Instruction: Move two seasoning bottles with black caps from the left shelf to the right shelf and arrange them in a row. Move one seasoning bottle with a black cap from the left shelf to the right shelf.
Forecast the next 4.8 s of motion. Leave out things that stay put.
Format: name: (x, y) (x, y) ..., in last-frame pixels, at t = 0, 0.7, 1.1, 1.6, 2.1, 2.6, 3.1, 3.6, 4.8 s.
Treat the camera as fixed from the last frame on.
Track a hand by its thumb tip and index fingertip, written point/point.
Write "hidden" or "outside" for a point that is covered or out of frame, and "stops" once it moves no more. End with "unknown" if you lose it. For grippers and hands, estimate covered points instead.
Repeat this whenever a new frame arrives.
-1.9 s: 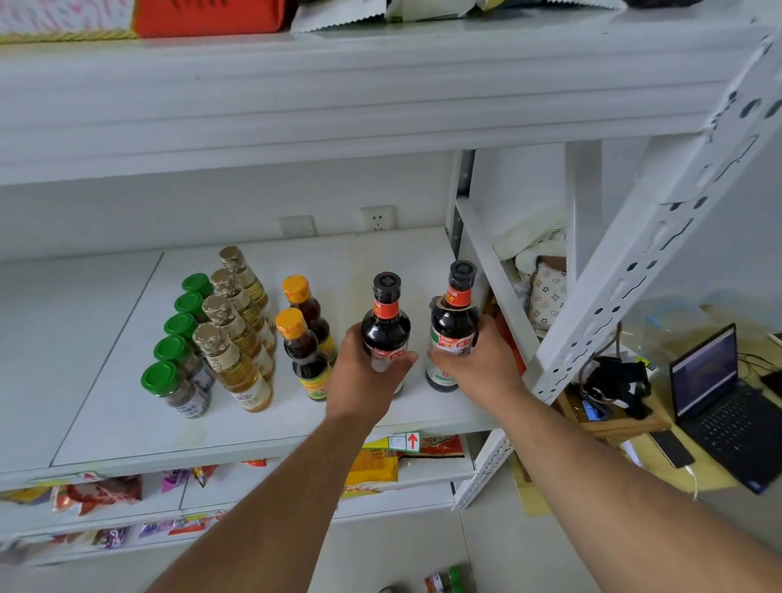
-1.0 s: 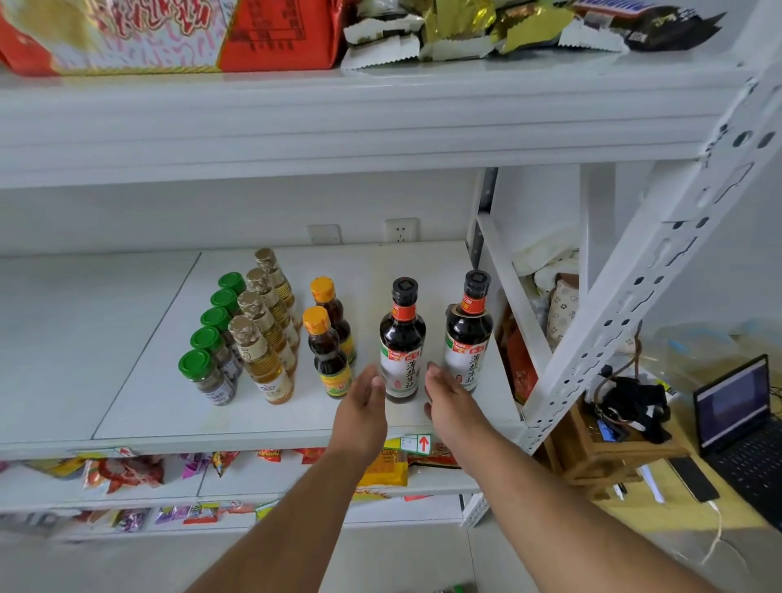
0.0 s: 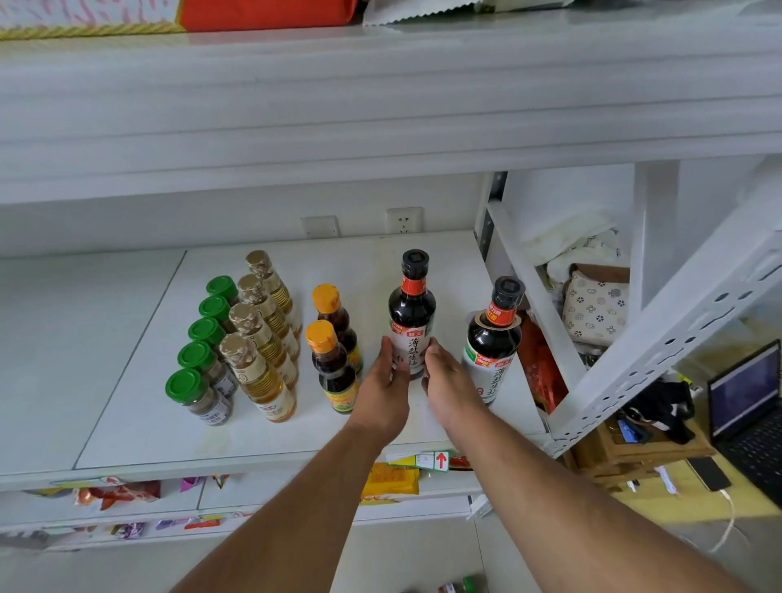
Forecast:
black-capped soy sauce bottle: (491, 344) (491, 344) (484, 345) (426, 361) (419, 361) stops
left hand: (402, 359)/(383, 335) (459, 388)/(443, 364) (470, 388)/(468, 357) (413, 402)/(422, 369) (410, 411)/(416, 371) (405, 411)/(412, 371) (410, 417)/(394, 379) (388, 580)/(341, 514) unknown
right hand: (428, 344)/(423, 333) (521, 400)/(512, 383) (504, 366)/(483, 369) (448, 385)/(429, 380) (443, 383)/(429, 372) (435, 382)/(426, 367) (444, 394)/(444, 379) (451, 556)/(449, 477) unknown

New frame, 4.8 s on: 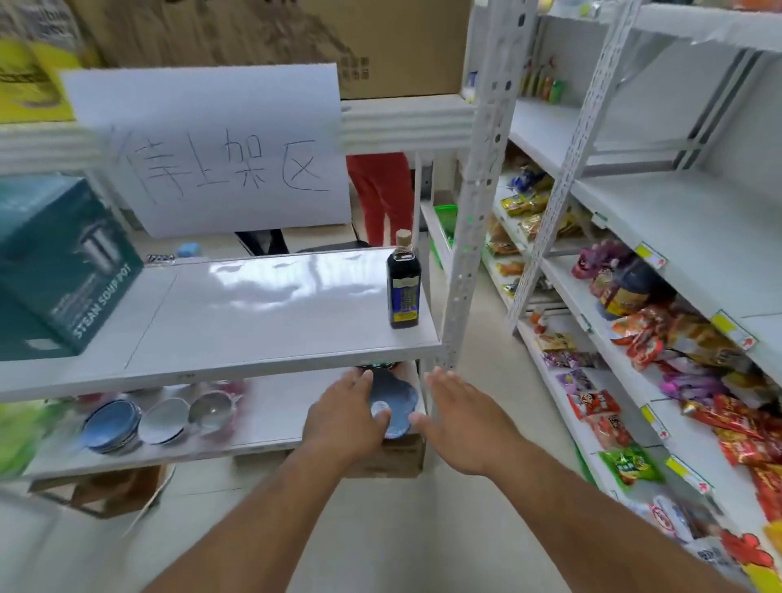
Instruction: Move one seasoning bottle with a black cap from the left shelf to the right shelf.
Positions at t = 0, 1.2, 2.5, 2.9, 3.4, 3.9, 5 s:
dark bottle with blue label and gold cap: (403, 282) (403, 282) (392, 279) (393, 296) (533, 390) outside outside
left hand: (389, 402)/(371, 363) (362, 329)/(351, 300) (390, 316)/(384, 294) (385, 343)/(389, 320) (496, 443)/(513, 410) outside outside
right hand: (413, 407)/(427, 365) (398, 318)/(422, 298) (383, 277)/(395, 264) (376, 292)/(400, 276) (507, 388)/(546, 362) outside outside

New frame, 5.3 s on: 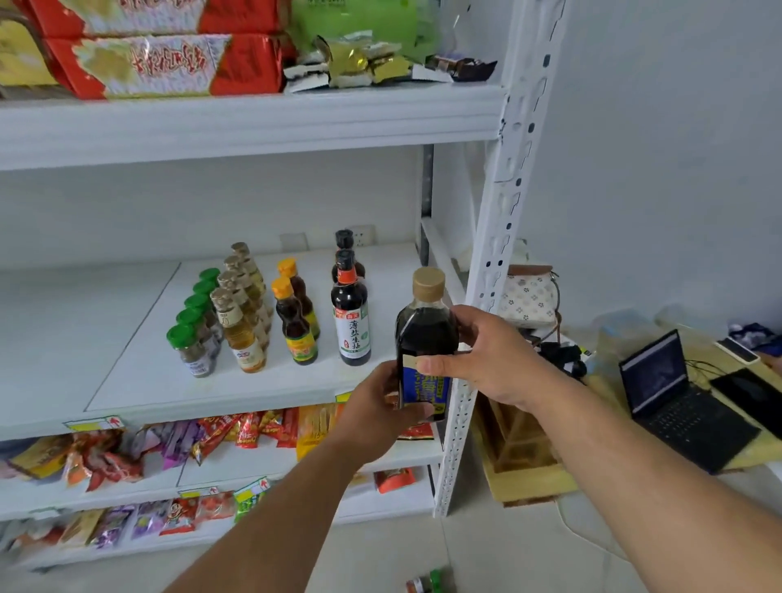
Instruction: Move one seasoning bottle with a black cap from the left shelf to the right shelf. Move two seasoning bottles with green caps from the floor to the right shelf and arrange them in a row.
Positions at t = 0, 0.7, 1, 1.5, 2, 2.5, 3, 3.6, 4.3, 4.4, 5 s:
dark bottle with blue label and gold cap: (426, 346) (407, 307) (406, 302) stops
left hand: (431, 405)/(417, 371) (414, 358)/(405, 336) (414, 344)/(402, 329) (414, 351)/(408, 322) (406, 359)/(407, 328) (410, 358)/(404, 328) (415, 334)/(408, 320) (407, 359)/(385, 344) (383, 432)/(366, 411) (370, 461)/(357, 440) outside/(373, 592)
right hand: (416, 365)/(425, 326) (399, 312)/(408, 286) (402, 309)/(407, 285) (412, 319)/(412, 301) (432, 310)/(415, 323) (430, 312)/(414, 322) (432, 310)/(418, 324) (439, 326)/(431, 340) (455, 394)/(445, 407) (462, 430)/(453, 442) outside

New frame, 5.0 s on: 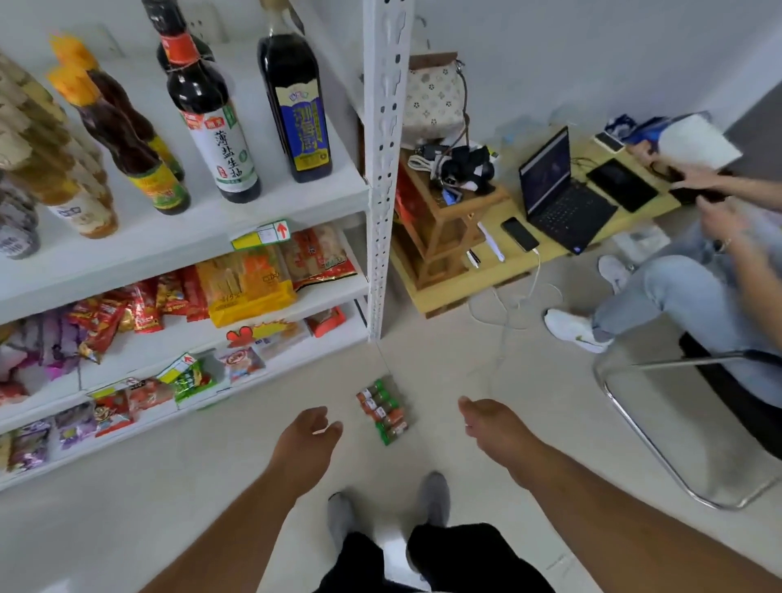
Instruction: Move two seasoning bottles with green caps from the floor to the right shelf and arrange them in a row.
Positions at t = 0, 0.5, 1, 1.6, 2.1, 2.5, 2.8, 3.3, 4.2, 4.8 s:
green-capped spice jar with orange label: (393, 433) (393, 433) (393, 433) (393, 433) (398, 441) (403, 449) (389, 453) (315, 469) outside outside
green-capped spice jar with orange label: (389, 421) (389, 421) (389, 421) (389, 421) (392, 431) (396, 437) (388, 440) (328, 443) outside outside
left hand: (339, 419)/(327, 406) (365, 452)/(350, 448) (370, 465)/(366, 478) (396, 439)/(397, 447) (394, 441)/(399, 446) (400, 440)/(405, 448) (387, 447)/(386, 453) (319, 452)/(316, 455) outside outside
right hand: (460, 394)/(461, 415) (479, 380)/(491, 399) (420, 412)/(424, 403) (397, 416)/(393, 416) (392, 422)/(394, 420) (393, 443)/(393, 435) (383, 444)/(387, 437) (318, 451)/(316, 444) outside outside

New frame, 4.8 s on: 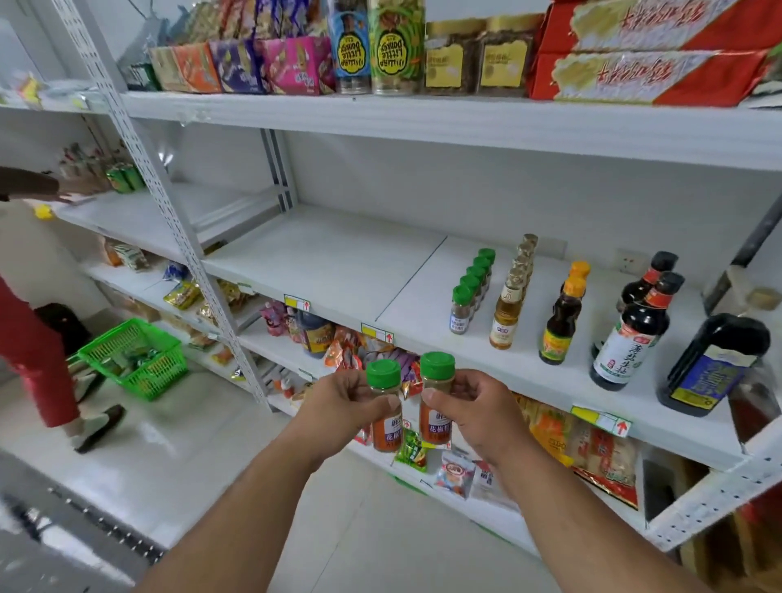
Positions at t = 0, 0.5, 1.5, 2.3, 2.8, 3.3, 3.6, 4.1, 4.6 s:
green-capped spice jar with orange label: (385, 405) (393, 314) (388, 285) stops
green-capped spice jar with orange label: (436, 397) (433, 317) (418, 294) (418, 297) (418, 297) (425, 295) (436, 279) (445, 266) (446, 261)
left hand: (395, 404)/(382, 401) (399, 319)/(399, 304) (386, 289)/(391, 276) (374, 284)/(374, 278) (400, 298)/(407, 298) (405, 314)/(426, 300) (424, 298)/(437, 289) (439, 287)/(449, 278) (443, 274)/(448, 274)
right hand: (425, 391)/(432, 383) (425, 311)/(436, 307) (408, 293)/(420, 294) (409, 308)/(426, 305) (423, 305)/(432, 307) (426, 307)/(432, 304) (436, 292)/(442, 290) (447, 276)/(449, 275) (449, 272)/(454, 271)

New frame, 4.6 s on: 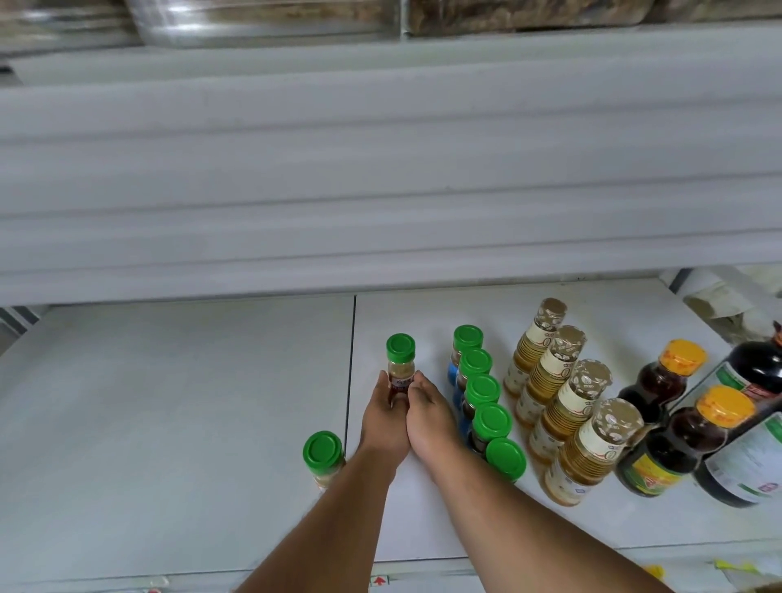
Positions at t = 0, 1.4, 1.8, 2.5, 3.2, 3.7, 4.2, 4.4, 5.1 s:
green-capped spice jar with orange label: (325, 460) (333, 463) (368, 468) (411, 474) (415, 472) (416, 472) (411, 455) (410, 437) (403, 393)
left hand: (406, 389)/(404, 377) (322, 512)/(335, 466) (355, 523)/(373, 468) (397, 530)/(412, 474) (399, 529)/(406, 477) (395, 528)/(399, 476) (396, 504)/(408, 458) (399, 482)/(408, 442) (394, 436)/(406, 397)
right hand: (416, 383)/(414, 370) (360, 482)/(342, 462) (393, 496)/(373, 467) (438, 504)/(420, 475) (446, 510)/(438, 477) (445, 509)/(423, 478) (433, 486)/(419, 458) (429, 466)/(418, 441) (417, 417)/(410, 396)

